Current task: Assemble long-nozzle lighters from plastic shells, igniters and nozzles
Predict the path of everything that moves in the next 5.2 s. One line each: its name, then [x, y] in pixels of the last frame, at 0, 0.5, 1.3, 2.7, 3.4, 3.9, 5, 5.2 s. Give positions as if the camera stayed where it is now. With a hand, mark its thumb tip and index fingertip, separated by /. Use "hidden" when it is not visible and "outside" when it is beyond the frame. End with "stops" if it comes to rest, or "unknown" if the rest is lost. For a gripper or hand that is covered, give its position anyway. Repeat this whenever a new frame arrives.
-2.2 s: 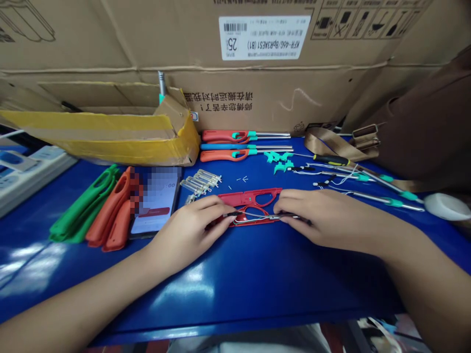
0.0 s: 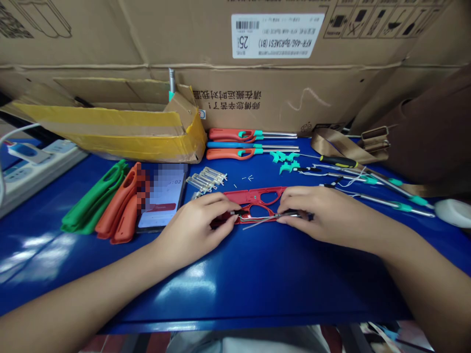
red lighter shell half: [248, 216] [245, 218] [239, 223] [247, 223] [242, 225] [242, 224] [231, 227] [229, 227]
metal nozzle with wired igniter: [296, 214] [288, 217] [328, 215] [307, 223] stops
teal plastic trigger: hidden hidden hidden hidden [287, 188] [290, 183] [253, 219] [254, 217]
left hand: [236, 216]/[243, 211] [236, 214]/[245, 211] [245, 223]/[253, 221] [244, 231]/[249, 213] [241, 229]/[249, 216] [238, 227]/[247, 222] [245, 230]/[249, 228] [244, 228]/[248, 226]
right hand: [282, 216]/[280, 221] [276, 217]/[280, 223] [258, 223]/[253, 221] [289, 179]/[273, 170] [289, 171]/[285, 175] [290, 184]/[285, 186] [254, 216]/[253, 208] [254, 223]/[250, 220]

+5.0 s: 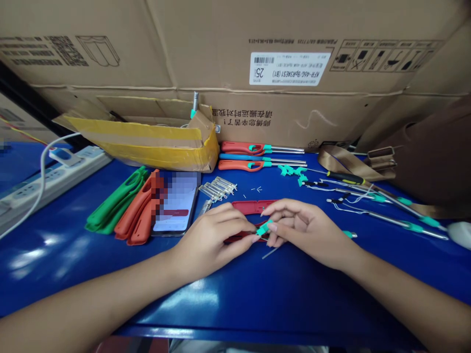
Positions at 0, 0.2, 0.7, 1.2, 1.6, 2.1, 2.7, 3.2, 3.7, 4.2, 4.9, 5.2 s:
red lighter shell half: [243, 235] [241, 235] [250, 234] [251, 234] [250, 235] [250, 236] [250, 235] [255, 230] [255, 229] [256, 234] [252, 227] [256, 229]
left hand: [256, 239]/[259, 237] [255, 237]/[259, 236] [256, 256]/[259, 228] [252, 241]/[260, 232] [252, 241]/[260, 229] [251, 241]/[259, 229] [251, 242]/[260, 230] [252, 242]/[268, 232] [246, 241]/[265, 229] [248, 240]/[261, 227] [251, 243]/[266, 236] [250, 245]/[267, 239]
right hand: [266, 226]/[264, 218] [265, 233]/[261, 229] [282, 228]/[279, 233] [279, 232]/[278, 238] [277, 234]/[274, 240] [278, 234]/[274, 240] [270, 234]/[276, 241] [271, 234]/[278, 239] [272, 220]/[286, 237] [280, 237]/[278, 241] [285, 236]/[282, 237] [282, 237]/[284, 239]

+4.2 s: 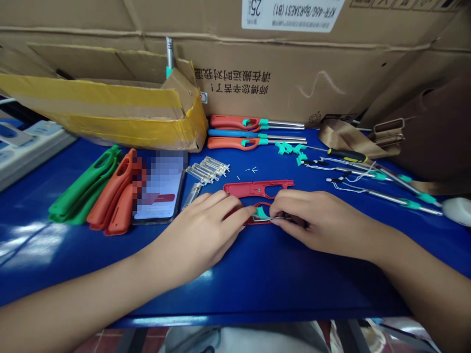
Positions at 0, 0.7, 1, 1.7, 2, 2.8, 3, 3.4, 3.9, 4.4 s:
left hand: [241, 225]/[256, 211] [245, 228]/[261, 220] [245, 231]/[263, 223] [239, 230]/[263, 223] [237, 231]/[264, 224] stops

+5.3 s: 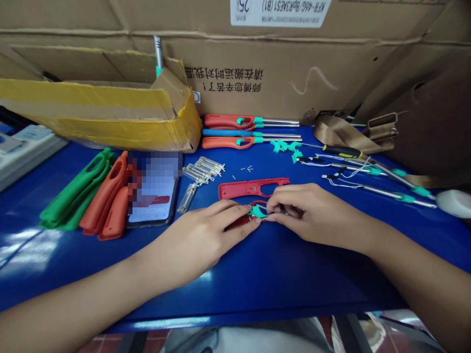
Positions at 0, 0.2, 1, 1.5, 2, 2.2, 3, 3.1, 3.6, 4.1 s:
red lighter shell half: [241, 221] [241, 221] [241, 221] [240, 221] [240, 210] stops
small clear gas tank: hidden hidden hidden hidden hidden hidden hidden hidden [209, 163] [218, 150]
left hand: [235, 234]/[259, 222] [235, 235]/[260, 222] [238, 236]/[256, 224] [244, 225]/[255, 219] [259, 218]/[256, 217] [254, 219]/[254, 216] [206, 161]/[213, 159] [204, 160]/[213, 157] [208, 162]/[212, 161] [214, 152]/[217, 151]

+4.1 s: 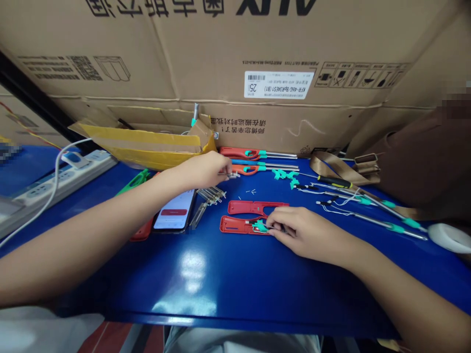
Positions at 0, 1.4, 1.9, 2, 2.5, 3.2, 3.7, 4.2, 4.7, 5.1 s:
small clear gas tank: [230, 176] [235, 228] [239, 233] [239, 234] [240, 234] [243, 238] [243, 240] [238, 233] [241, 235] [241, 237]
left hand: [226, 177]/[229, 176] [242, 232]/[249, 234] [242, 240]/[252, 236] [242, 241]/[252, 235] [243, 240]/[254, 236] [244, 247]/[252, 241] [246, 248]/[252, 246] [242, 238]/[249, 239] [242, 240]/[253, 241] [242, 245]/[252, 243]
right hand: [273, 231]/[270, 234] [260, 228]/[255, 235] [258, 234]/[250, 240] [258, 234]/[250, 239] [259, 235]/[251, 239] [261, 240]/[253, 247] [261, 241]/[255, 249] [259, 230]/[251, 233] [260, 233]/[251, 239] [260, 237]/[251, 244]

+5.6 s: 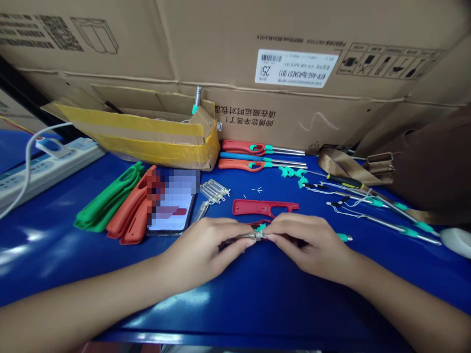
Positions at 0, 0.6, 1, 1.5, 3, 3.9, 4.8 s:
metal nozzle with wired igniter: [342, 237] [342, 237] [342, 237] [342, 237] [342, 237] hidden [303, 239]
left hand: [251, 243]/[261, 240] [254, 249]/[264, 249] [254, 248]/[262, 245] [243, 237]/[256, 232] [241, 239]/[251, 233] [242, 243]/[263, 236] [237, 244]/[265, 237]
right hand: [272, 236]/[262, 239] [272, 241]/[262, 247] [269, 243]/[262, 244] [276, 230]/[266, 225] [286, 211]/[277, 210] [282, 229]/[281, 230] [280, 239]/[277, 243]

